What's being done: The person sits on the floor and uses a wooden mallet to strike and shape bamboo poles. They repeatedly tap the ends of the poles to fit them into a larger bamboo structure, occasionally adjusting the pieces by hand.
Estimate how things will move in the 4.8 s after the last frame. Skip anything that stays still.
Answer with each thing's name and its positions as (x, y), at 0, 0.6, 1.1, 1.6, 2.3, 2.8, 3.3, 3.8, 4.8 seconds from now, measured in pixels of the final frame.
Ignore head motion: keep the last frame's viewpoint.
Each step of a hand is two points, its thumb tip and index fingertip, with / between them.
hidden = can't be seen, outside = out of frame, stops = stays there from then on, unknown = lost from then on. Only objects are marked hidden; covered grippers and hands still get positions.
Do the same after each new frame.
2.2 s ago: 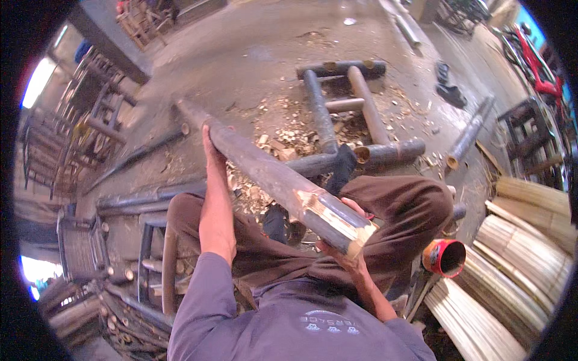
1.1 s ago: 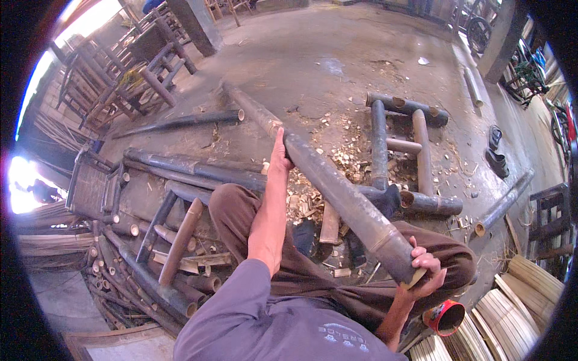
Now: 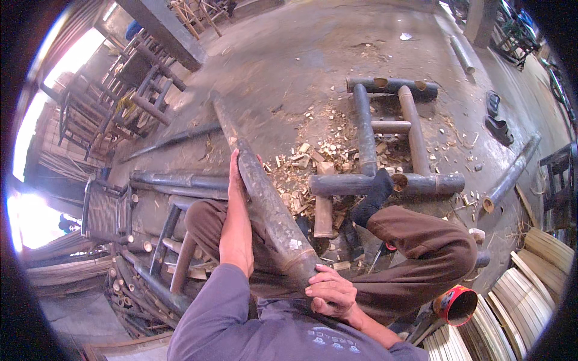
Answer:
long dark bamboo pole with a carved end: (256, 183) (346, 141) (373, 105) (307, 29) (315, 92) (319, 97) (317, 99) (319, 99) (295, 97)
chisel with a black-wrapped handle: (351, 239) (351, 239) (351, 239) (351, 239) (351, 239) (351, 239) (351, 239) (351, 239) (357, 226)
left hand: (235, 148)/(252, 152) (328, 131)/(362, 133) (330, 132)/(312, 87) (327, 69)/(301, 46) (320, 110)/(298, 77) (318, 107)/(307, 86) (312, 102)/(300, 81) (315, 102)/(297, 84) (315, 103)/(299, 91)
right hand: (311, 297)/(308, 292) (353, 197)/(357, 186) (490, 114)/(491, 107) (383, 53)/(385, 45) (317, 176)/(332, 151) (322, 190)/(333, 171) (321, 190)/(329, 172) (324, 190)/(334, 173) (351, 222)/(366, 217)

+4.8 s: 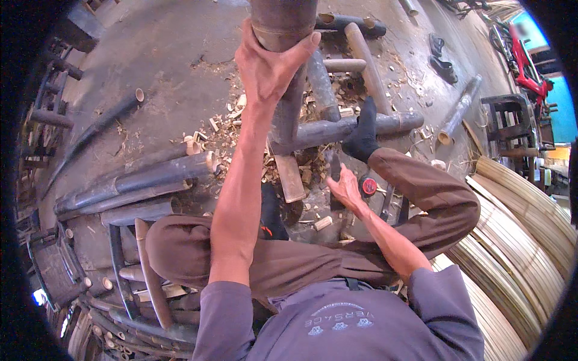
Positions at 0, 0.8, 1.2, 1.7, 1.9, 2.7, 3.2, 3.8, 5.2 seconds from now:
long dark bamboo pole with a carved end: (283, 29) (286, 27) (296, 31) outside outside (171, 132) (173, 112) (162, 91) (162, 91)
chisel with a black-wrapped handle: (335, 179) (283, 164) (281, 157) (319, 198) (319, 198) (319, 198) (319, 198) (319, 198) (337, 80)
left hand: (317, 39)/(274, 23) (324, 36)/(284, 14) (325, 40)/(278, 16) (316, 42)/(275, 17) (294, 36)/(252, 17) (203, 120)/(217, 113) (214, 107)/(216, 106) (329, 173)/(331, 167) (350, 90)/(329, 75)
right hand: (327, 175)/(338, 165) (282, 164)/(288, 168) (279, 158)/(285, 161) (309, 167)/(323, 147) (297, 143)/(316, 106) (332, 126)/(320, 90) (270, 89)/(262, 72) (454, 139)/(456, 134) (501, 192)/(500, 184)

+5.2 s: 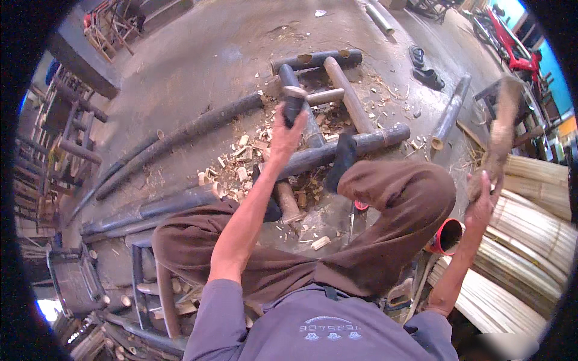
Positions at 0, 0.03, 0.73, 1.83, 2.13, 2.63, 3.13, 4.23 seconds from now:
curved wooden mallet: (500, 137) (505, 133) (399, 126) (441, 121) (336, 161) (350, 153) (331, 92) (239, 121)
chisel with a black-wrapped handle: (292, 110) (298, 114) (316, 163) (309, 159) (306, 157) (308, 161) (237, 123) (235, 176)
left hand: (308, 117)/(293, 109) (314, 121)/(299, 111) (326, 176)/(319, 163) (318, 171)/(312, 159) (319, 169)/(311, 157) (317, 173)/(308, 159) (251, 121)/(253, 123) (246, 173)/(242, 172)
right hand: (487, 172)/(488, 166) (490, 168)/(492, 161) (375, 176)/(397, 158) (406, 150)/(408, 152) (338, 189)/(353, 181) (340, 185)/(351, 177) (328, 133)/(348, 109) (264, 156)/(269, 118)

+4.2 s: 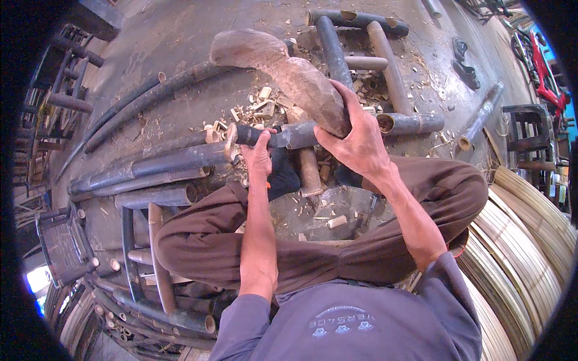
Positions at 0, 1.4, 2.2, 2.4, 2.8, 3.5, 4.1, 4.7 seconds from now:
curved wooden mallet: (291, 74) (67, 97) (94, 122) (247, 152) (353, 51) (443, 133) (398, 127) (440, 148)
chisel with a black-wrapped handle: (257, 137) (266, 147) (273, 147) (277, 151) (311, 147) (355, 133) (344, 129) (348, 129)
left hand: (269, 134)/(263, 132) (283, 140)/(271, 135) (285, 144)/(270, 136) (286, 147)/(271, 140) (328, 142)/(318, 133) (359, 144)/(356, 126) (349, 139)/(344, 122) (348, 140)/(344, 122)
right hand: (320, 128)/(335, 80) (155, 137)/(119, 80) (169, 142)/(132, 91) (275, 148)/(245, 124) (391, 113)/(400, 66) (429, 171)/(451, 154) (384, 163)/(402, 152) (390, 160)/(405, 155)

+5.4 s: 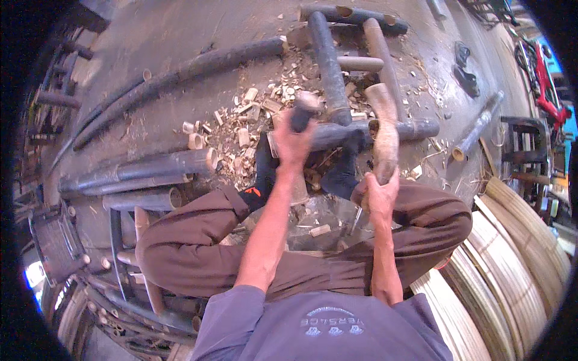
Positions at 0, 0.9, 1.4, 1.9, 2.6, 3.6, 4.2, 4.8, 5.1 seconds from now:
curved wooden mallet: (387, 137) (453, 129) (463, 119) (365, 140) (350, 108) (189, 121) (227, 148) (233, 100) (427, 125)
chisel with a black-wrapped handle: (301, 117) (336, 124) (340, 127) (334, 140) (240, 136) (243, 150) (258, 157) (264, 152) (355, 150)
left hand: (315, 122)/(302, 113) (347, 133)/(334, 121) (345, 136)/(335, 124) (340, 150)/(333, 133) (254, 133)/(244, 123) (265, 146)/(247, 133) (265, 150)/(249, 141) (287, 151)/(279, 144) (363, 160)/(353, 141)
right hand: (371, 173)/(390, 163) (419, 159)/(438, 152) (403, 139)/(411, 135) (368, 173)/(378, 161) (345, 158)/(370, 132) (239, 147)/(227, 102) (243, 149)/(226, 119) (297, 144)/(294, 95) (410, 162)/(436, 142)

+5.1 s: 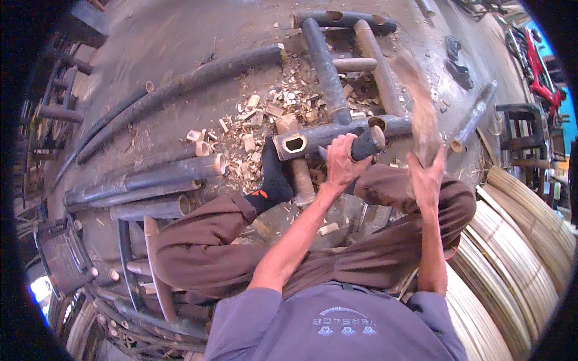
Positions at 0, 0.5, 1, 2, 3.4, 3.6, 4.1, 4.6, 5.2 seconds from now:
curved wooden mallet: (424, 117) (421, 148) (305, 87) (428, 138) (423, 152) (365, 142) (417, 158) (385, 136) (218, 224)
chisel with a black-wrapped handle: (359, 147) (336, 137) (249, 127) (340, 156) (334, 142) (334, 142) (331, 140) (288, 104) (258, 159)
left hand: (367, 156)/(356, 139) (343, 151)/(335, 135) (262, 125)/(255, 118) (345, 167)/(345, 148) (340, 154)/(336, 134) (340, 152)/(335, 133) (338, 151)/(335, 131) (306, 105)/(294, 95) (270, 150)/(262, 145)
right hand: (411, 154)/(434, 133) (392, 164)/(413, 153) (320, 139)/(338, 98) (403, 180)/(431, 161) (379, 179)/(389, 173) (360, 173)/(375, 164) (365, 175)/(373, 170) (366, 174)/(389, 161) (251, 255)/(251, 212)

